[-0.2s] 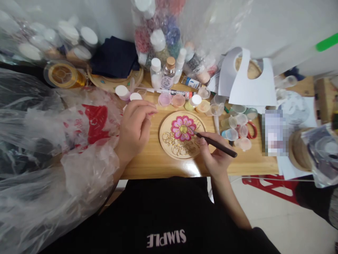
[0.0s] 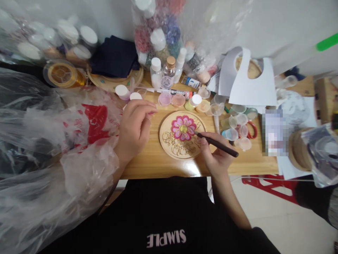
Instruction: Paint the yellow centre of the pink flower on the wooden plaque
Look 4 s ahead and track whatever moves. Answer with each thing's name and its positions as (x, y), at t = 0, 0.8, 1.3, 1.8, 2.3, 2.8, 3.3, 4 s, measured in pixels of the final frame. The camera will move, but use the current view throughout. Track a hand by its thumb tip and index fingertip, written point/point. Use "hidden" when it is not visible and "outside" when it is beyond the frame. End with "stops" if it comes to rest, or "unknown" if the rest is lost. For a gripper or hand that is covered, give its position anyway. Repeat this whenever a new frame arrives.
left hand: (149, 114)/(160, 113) (151, 117)/(160, 113) (153, 124)/(160, 112) (151, 125)/(159, 111) (150, 125)/(158, 109) (154, 124)/(159, 110) stops

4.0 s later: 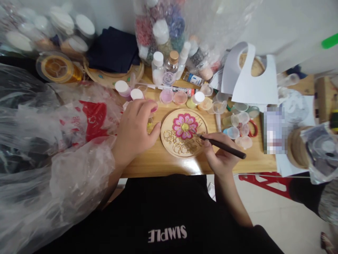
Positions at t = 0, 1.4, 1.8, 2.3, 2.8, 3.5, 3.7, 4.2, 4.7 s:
palette knife with dark handle: (218, 144) (228, 132) (245, 140) (254, 164) (259, 193) (247, 179) (246, 178) (246, 165) (243, 152)
small clear cup of yellow paint: (151, 124) (149, 123) (158, 125) (169, 133) (173, 138) (176, 140) (176, 141) (181, 145) (164, 121)
left hand: (157, 121)/(160, 108) (148, 125)/(152, 117) (160, 130)/(165, 114) (169, 137)/(180, 106) (173, 137)/(192, 105) (180, 138)/(197, 107) (181, 139)/(199, 108) (183, 142)/(208, 108) (167, 123)/(175, 101)
right hand: (204, 141)/(204, 137) (224, 129)/(222, 128) (237, 137)/(236, 134) (218, 155)/(230, 145) (212, 174)/(221, 165) (218, 167)/(220, 159) (218, 168)/(222, 159) (238, 164)/(234, 158) (235, 151)/(235, 146)

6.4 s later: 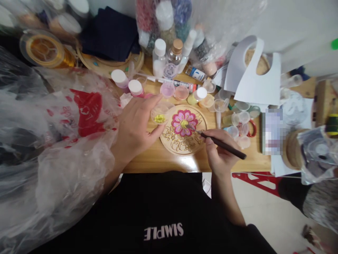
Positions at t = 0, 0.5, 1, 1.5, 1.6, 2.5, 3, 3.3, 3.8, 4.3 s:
left hand: (164, 120)/(166, 97) (164, 120)/(164, 95) (159, 117)/(156, 97) (158, 117)/(157, 97) stops

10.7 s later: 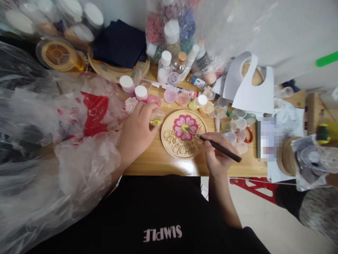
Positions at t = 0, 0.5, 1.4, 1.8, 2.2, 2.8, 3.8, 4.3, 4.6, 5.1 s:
palette knife with dark handle: (212, 144) (210, 144) (210, 143) (210, 143) (210, 145) (221, 134) (221, 133) (217, 133) stops
left hand: (155, 124)/(160, 110) (155, 123)/(160, 110) (155, 123)/(160, 108) (155, 124)/(160, 108) (155, 123)/(159, 106) (171, 131)/(173, 117) (207, 176)/(212, 167) stops
right hand: (206, 141)/(202, 139) (203, 141)/(200, 139) (202, 141)/(198, 139) (202, 140)/(199, 138) (202, 142)/(198, 140) (206, 131)/(203, 131) (207, 129)/(202, 131) (204, 130)/(199, 130) stops

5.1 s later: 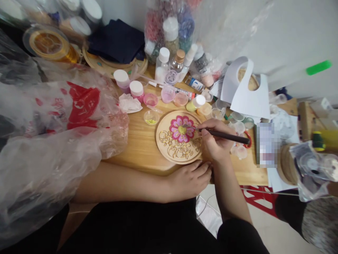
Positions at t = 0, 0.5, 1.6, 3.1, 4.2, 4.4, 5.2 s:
right hand: (202, 130)/(197, 130) (205, 129)/(200, 131) (206, 131)/(201, 133) (202, 132)/(197, 134) (200, 134)/(194, 136) stops

